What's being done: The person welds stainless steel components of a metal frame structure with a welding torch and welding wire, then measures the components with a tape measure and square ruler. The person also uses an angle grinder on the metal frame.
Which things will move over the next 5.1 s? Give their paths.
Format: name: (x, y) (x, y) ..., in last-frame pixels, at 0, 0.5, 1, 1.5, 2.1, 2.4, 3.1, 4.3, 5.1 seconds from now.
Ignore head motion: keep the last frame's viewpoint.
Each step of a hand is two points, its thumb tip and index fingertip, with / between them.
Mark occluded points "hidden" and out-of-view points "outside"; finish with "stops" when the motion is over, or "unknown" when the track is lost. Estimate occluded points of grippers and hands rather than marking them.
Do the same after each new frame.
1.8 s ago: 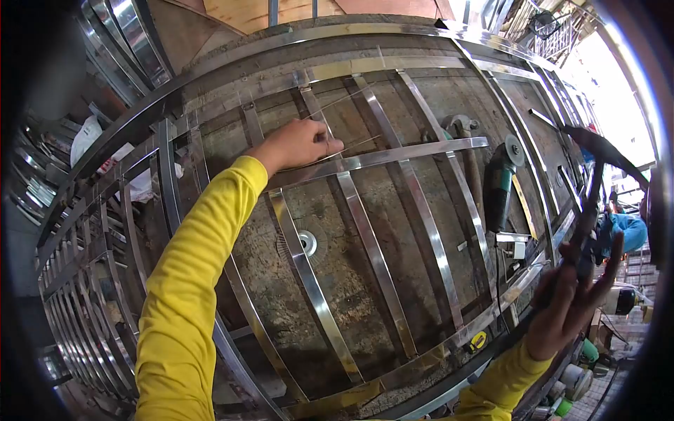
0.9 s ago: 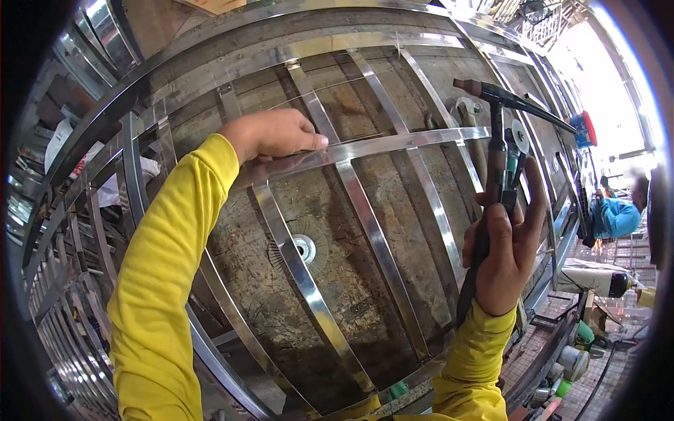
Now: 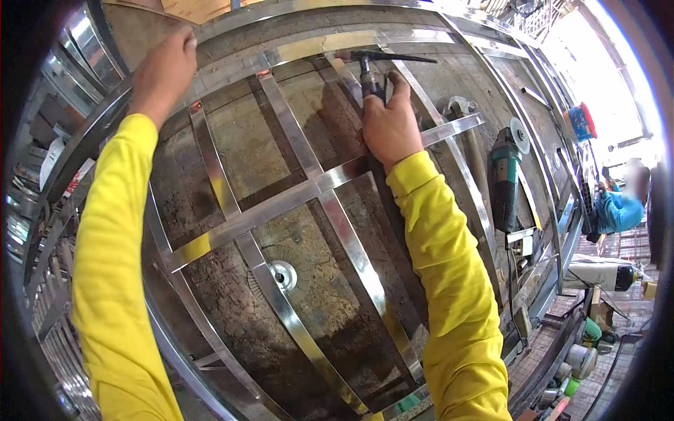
black TIG welding torch: (369, 82) (359, 71) (365, 74) (357, 76) (346, 73) (343, 72) (345, 72) (344, 69) (359, 74)
thin bent welding wire: (260, 51) (259, 29) (273, 36) (271, 47) (257, 51) (255, 54) (277, 55) (276, 59) (271, 53)
left hand: (196, 39)/(188, 35) (209, 58)/(208, 61) (270, 53)/(266, 48) (280, 65)/(277, 57) (268, 66)/(265, 61) (265, 68)/(265, 61) (287, 63)/(290, 57) (297, 65)/(292, 60) (282, 62)/(293, 47)
right hand: (371, 101)/(392, 79) (363, 93)/(399, 58) (363, 94)/(390, 68) (347, 95)/(382, 72) (334, 93)/(374, 70) (328, 95)/(370, 70) (324, 96)/(371, 68) (312, 92)/(367, 73) (332, 91)/(386, 73)

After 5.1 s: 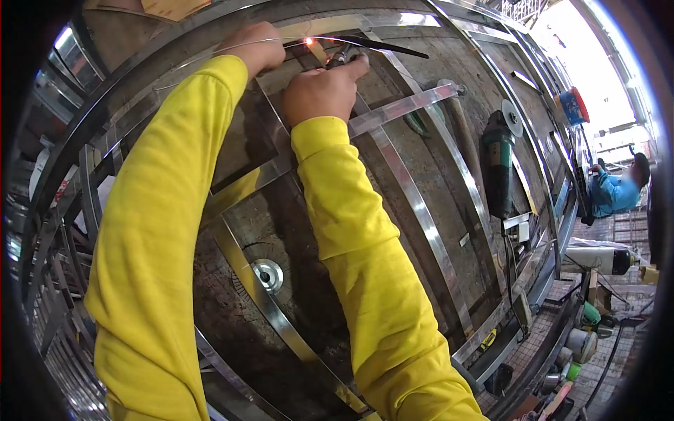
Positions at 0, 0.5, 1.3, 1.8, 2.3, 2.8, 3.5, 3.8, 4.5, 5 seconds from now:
black TIG welding torch: (339, 57) (351, 52) (331, 54) (329, 53) (331, 51) stops
thin bent welding wire: (247, 43) (246, 36) (246, 40) (245, 37) (246, 34) (246, 30) (246, 27) stops
left hand: (259, 51)/(270, 36) (260, 48)/(270, 42) (262, 53)/(269, 54) (266, 51)/(273, 52) (264, 53)/(270, 54) (266, 50)/(273, 51) (267, 47)/(272, 50) (268, 48)/(273, 50) (268, 47)/(272, 45) (268, 46)/(275, 45)
right hand: (310, 76)/(368, 55) (308, 80)/(367, 65) (303, 79)/(355, 52) (294, 81)/(353, 52) (288, 81)/(352, 53) (303, 79)/(349, 55) (304, 76)/(347, 47) (297, 77)/(350, 56) (293, 82)/(347, 57) (291, 84)/(350, 51)

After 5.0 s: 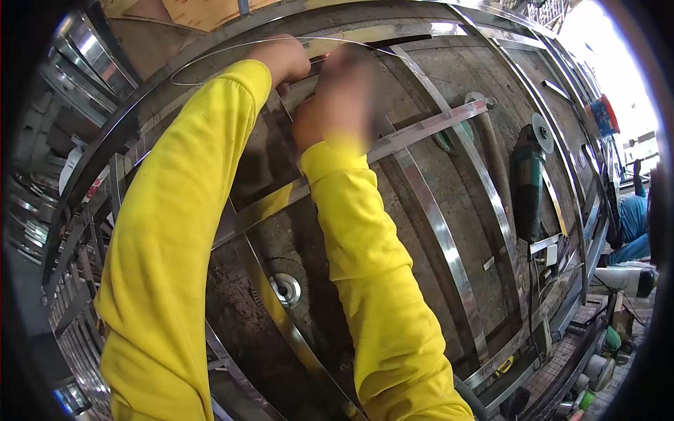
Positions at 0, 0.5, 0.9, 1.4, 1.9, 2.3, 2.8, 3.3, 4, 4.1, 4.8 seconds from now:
right hand: (311, 103)/(370, 68) (307, 98)/(373, 66) (315, 100)/(372, 65) (309, 100)/(372, 65) (315, 102)/(374, 68) (322, 98)/(373, 71) (320, 97)/(367, 73) (304, 105)/(351, 63) (298, 92)/(324, 65) (309, 103)/(372, 75) (315, 103)/(371, 73)

